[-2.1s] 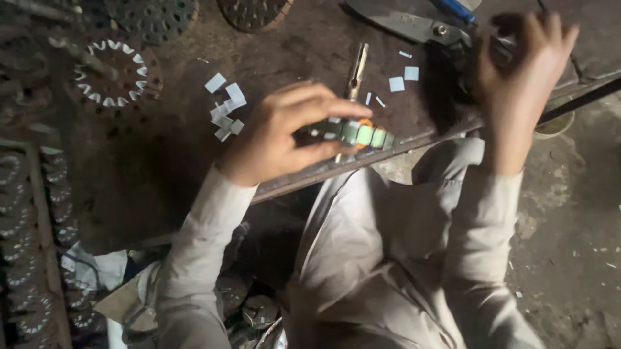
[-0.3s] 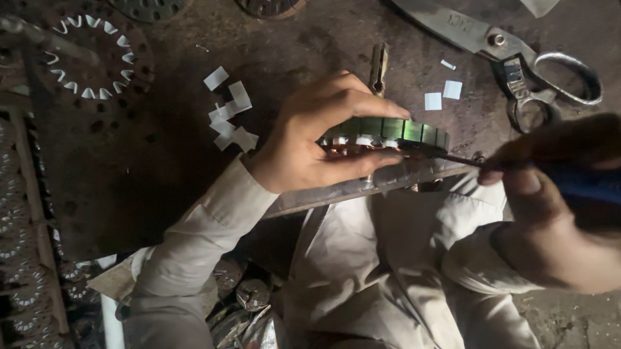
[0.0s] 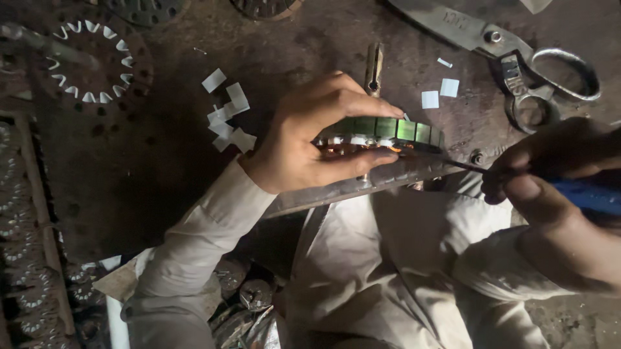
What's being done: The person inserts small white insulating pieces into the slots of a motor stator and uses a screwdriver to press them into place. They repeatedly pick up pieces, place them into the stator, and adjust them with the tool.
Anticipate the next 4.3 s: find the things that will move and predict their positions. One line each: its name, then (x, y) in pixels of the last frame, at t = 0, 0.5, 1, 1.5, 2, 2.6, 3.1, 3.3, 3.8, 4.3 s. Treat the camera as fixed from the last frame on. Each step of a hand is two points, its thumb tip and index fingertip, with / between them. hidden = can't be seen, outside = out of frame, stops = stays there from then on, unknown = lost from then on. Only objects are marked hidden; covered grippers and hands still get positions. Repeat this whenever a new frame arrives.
green motor stator with copper windings and shaft: (376, 133) (370, 137) (379, 145) (388, 148) (394, 144) (405, 147) (403, 154) (377, 158) (389, 185) (399, 187)
blue-handled screwdriver: (548, 185) (537, 158) (533, 189) (532, 199) (533, 186) (606, 183) (608, 217) (488, 234) outside (554, 19)
left hand: (388, 160)/(391, 116) (386, 162)/(387, 119) (391, 172)/(392, 129) (396, 175)/(399, 131) (394, 168)/(399, 124) (389, 160)/(388, 119) (384, 152)/(386, 104) (384, 148)/(378, 106) (376, 140)/(386, 105) (371, 130)/(381, 100)
right hand: (503, 182)/(512, 169) (527, 153)/(525, 160) (529, 175)/(538, 169) (534, 185)/(595, 171) (545, 167)/(579, 170) (566, 170)/(619, 154) (476, 172)/outside (416, 176)/(508, 95) (572, 176)/outside (518, 35)/outside

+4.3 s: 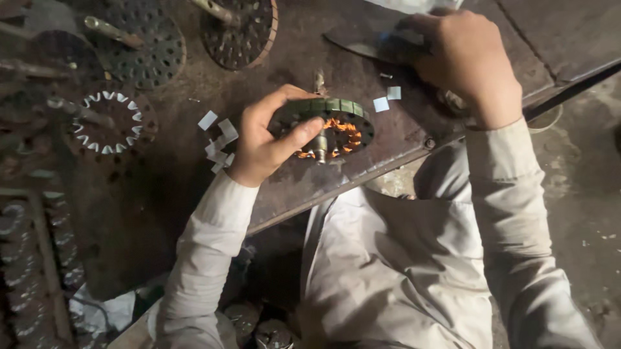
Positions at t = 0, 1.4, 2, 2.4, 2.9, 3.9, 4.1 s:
green motor stator with copper windings and shaft: (322, 127) (283, 137) (277, 143) stops
small white insulating piece: (381, 104) hidden (243, 31) (243, 25) (240, 20) outside outside
left hand: (318, 125)/(320, 106) (289, 80)/(297, 71) (220, 50)/(216, 31) (223, 49)/(224, 31) (227, 39)/(223, 25) (219, 27)/outside (222, 25)/outside
right hand: (408, 55)/(409, 28) (248, 24)/(252, 23) (235, 46)/(242, 36) (234, 42)/(242, 33) (236, 44)/(243, 37) (224, 15)/(234, 2) (229, 12)/outside

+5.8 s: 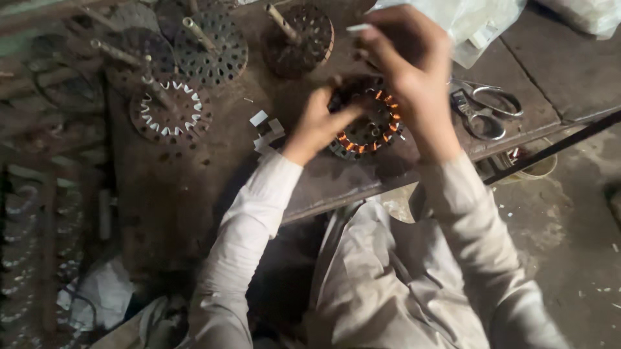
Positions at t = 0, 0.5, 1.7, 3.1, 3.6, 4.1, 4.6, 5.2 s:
green motor stator with copper windings and shaft: (367, 118) (395, 108) (397, 131) (400, 148) (379, 151) (377, 195) (373, 198) (367, 177)
small white insulating piece: (359, 28) (426, 126) (413, 137) (413, 153) (393, 154) hidden hidden hidden
left hand: (358, 96)/(355, 73) (393, 137)/(392, 109) (389, 151)/(406, 140) (400, 165)/(406, 131) (390, 167)/(379, 131) (386, 204)/(378, 169) (387, 206)/(378, 170) (380, 189)/(373, 152)
right hand: (371, 40)/(372, 32) (436, 131)/(448, 123) (422, 154)/(429, 135) (422, 172)/(424, 142) (387, 174)/(400, 124) (384, 224)/(388, 170) (374, 226)/(382, 167) (377, 195)/(392, 136)

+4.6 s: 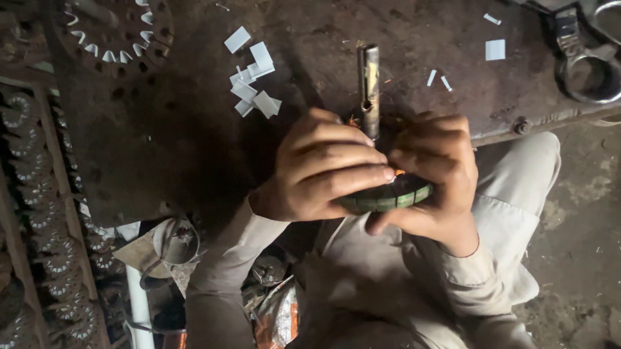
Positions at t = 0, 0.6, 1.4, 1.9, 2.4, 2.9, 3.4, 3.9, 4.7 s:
green motor stator with copper windings and shaft: (380, 179) (376, 149) (382, 49) (390, 50) (390, 50) (390, 50) (406, 104) (416, 102) (403, 105)
blue-handled screwdriver: outside outside outside outside outside outside outside (608, 166) (534, 182)
small white insulating piece: (495, 49) (495, 49) (488, 81) (484, 101) outside outside (408, 60) (416, 70) (382, 60)
left hand: (389, 215)/(390, 171) (388, 187)/(390, 140) outside outside (423, 22)/outside outside (401, 59)/(395, 41) (420, 70)/(410, 50) (373, 56)/(368, 32)
right hand: (364, 233)/(402, 154) (375, 209)/(435, 116) (486, 176)/(479, 125) (504, 139)/(522, 121) (461, 47)/(495, 20) outside outside (615, 183)/outside (498, 155)/outside

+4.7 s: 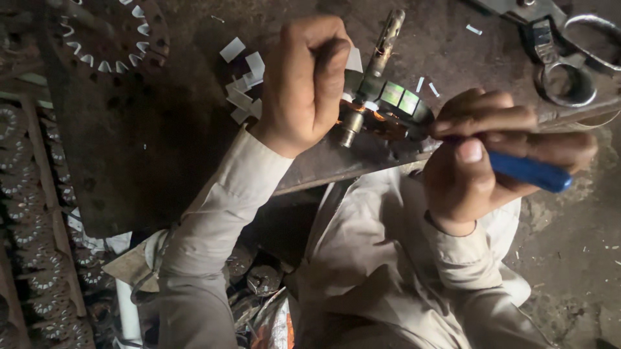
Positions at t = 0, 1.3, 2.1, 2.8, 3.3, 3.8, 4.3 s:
green motor stator with copper windings and shaft: (374, 99) (394, 102) (374, 77) (385, 7) stops
blue-handled screwdriver: (495, 160) (553, 94) outside (530, 37) stops
small white insulating piece: (354, 60) (387, 85) (343, 23) (372, 22) (445, 50) (445, 57) (436, 52)
left hand: (340, 54)/(335, 33) (383, 76)/(362, 78) (327, 11)/(327, 2) (371, 21)/(357, 3) (426, 58)/(436, 37) (424, 66)/(438, 47) (425, 57)/(429, 38)
right hand: (464, 140)/(577, 128) (477, 150)/(584, 78) (522, 53)/(536, 5) (470, 62)/(485, 36) (438, 61)/(448, 55) (449, 66)/(463, 64) (438, 74)/(454, 66)

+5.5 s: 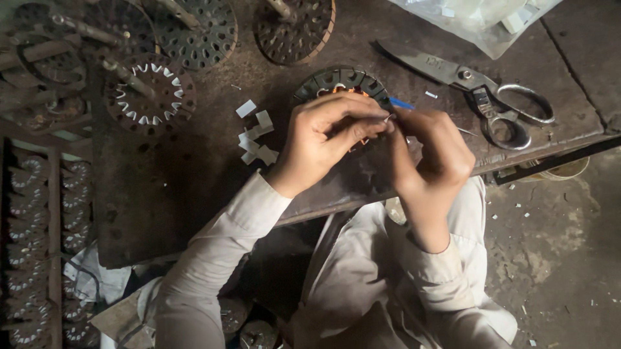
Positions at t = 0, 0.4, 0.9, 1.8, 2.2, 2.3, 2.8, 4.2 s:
green motor stator with copper windings and shaft: (342, 100) (342, 100) (342, 100) (342, 100) (342, 100) (342, 100) (347, 118) (359, 142)
small white insulating piece: (388, 118) (383, 119) (388, 117) (385, 119) (388, 122) (389, 123) (393, 128) (385, 153)
left hand: (376, 127)/(380, 115) (378, 124)/(376, 115) (379, 127)/(380, 109) (376, 129)/(377, 118) (381, 123)/(378, 109) (383, 127)/(379, 113) (355, 94)/(348, 69) (367, 159)/(371, 133)
right hand: (396, 128)/(400, 114) (390, 133)/(396, 120) (392, 129)/(398, 115) (391, 137)/(397, 118) (388, 137)/(395, 112) (391, 136)/(397, 121) (401, 132)/(409, 132) (394, 162)/(398, 162)

